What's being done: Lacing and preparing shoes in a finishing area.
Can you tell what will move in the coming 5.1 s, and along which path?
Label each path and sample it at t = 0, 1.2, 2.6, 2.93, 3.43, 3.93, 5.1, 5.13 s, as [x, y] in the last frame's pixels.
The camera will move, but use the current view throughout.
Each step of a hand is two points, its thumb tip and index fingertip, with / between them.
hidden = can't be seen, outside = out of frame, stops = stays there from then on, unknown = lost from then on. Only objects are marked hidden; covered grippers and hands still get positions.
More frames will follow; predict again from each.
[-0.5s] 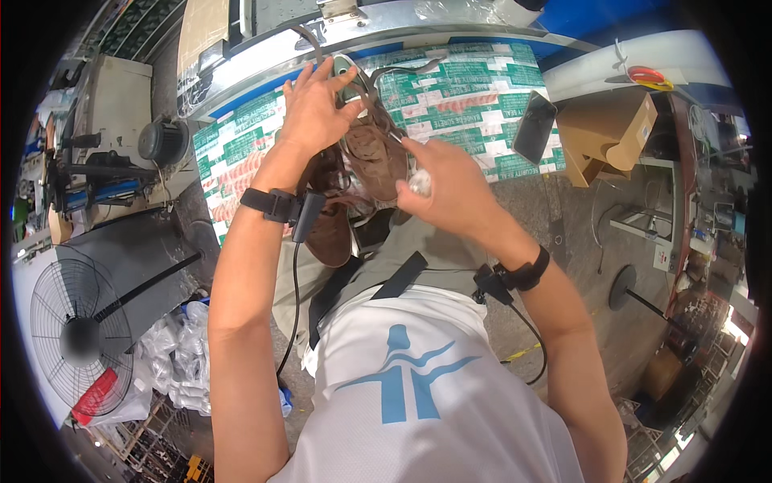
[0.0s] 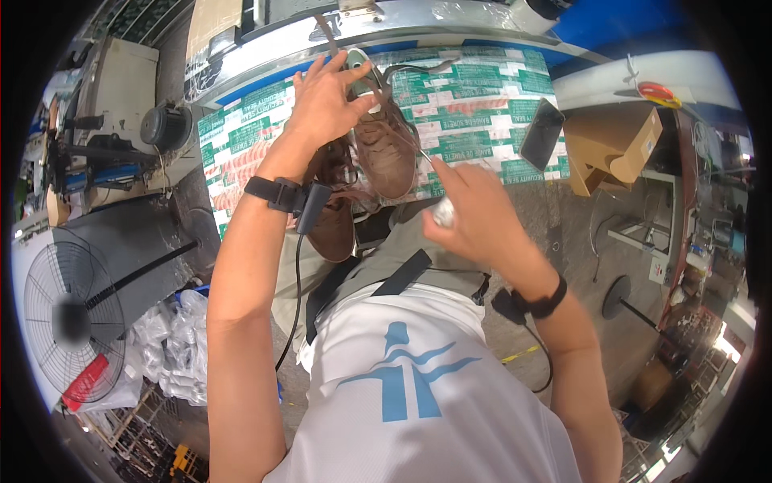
brown suede lace-up shoe: [382, 138] [378, 132] [375, 125] [369, 119] [215, 28] outside stops
brown suede lace-up shoe: [333, 203] [333, 203] [307, 181] [287, 186] [158, 93] [200, 24] [190, 19] [190, 19]
brown suede lace-up shoe: hidden hidden outside outside outside outside [340, 122] [341, 130]
small squeeze bottle with nozzle: [443, 211] [396, 183] [447, 142] stops
left hand: [371, 102]/[367, 67] [377, 104]/[370, 66] [334, 206]/[281, 170] [323, 202]/[290, 175] [192, 83]/[190, 80] [200, 48]/[189, 62] [357, 175]/[292, 118] [365, 184]/[305, 126]
right hand: [430, 213]/[435, 159] [382, 186]/[387, 135] [388, 156]/[416, 102] [370, 143]/[387, 108] [216, 35]/[227, 10] [263, 33]/[252, 20] [382, 85]/[340, 77] [372, 84]/[337, 81]

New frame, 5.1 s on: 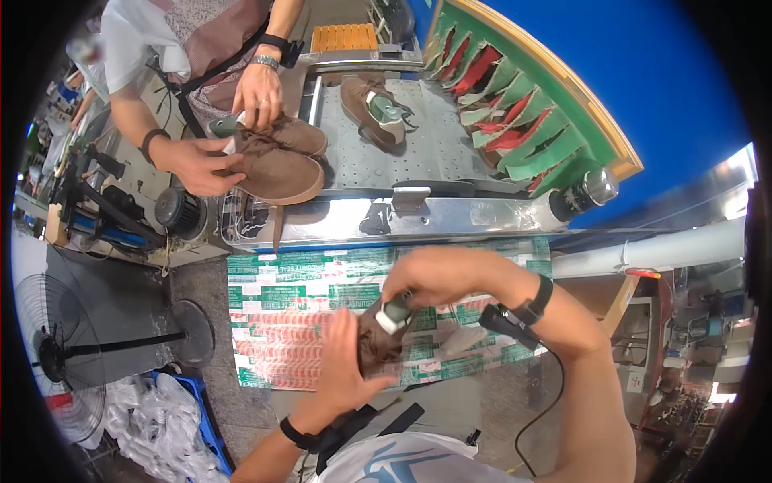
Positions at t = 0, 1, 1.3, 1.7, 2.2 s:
brown suede lace-up shoe: [382, 332] [397, 324] [388, 315] [297, 342] [299, 342]
brown suede lace-up shoe: [375, 114] [410, 127] [444, 252] [378, 378] [388, 349]
left hand: [393, 374]/[347, 316] [403, 362]/[375, 317] [393, 345]/[366, 306] [307, 361]/[271, 334] [391, 377]/[364, 345]
right hand: [417, 298]/[386, 287] [478, 149]/[448, 141] [491, 308]/[471, 264] [430, 359]/[394, 334] [396, 352]/[414, 314]

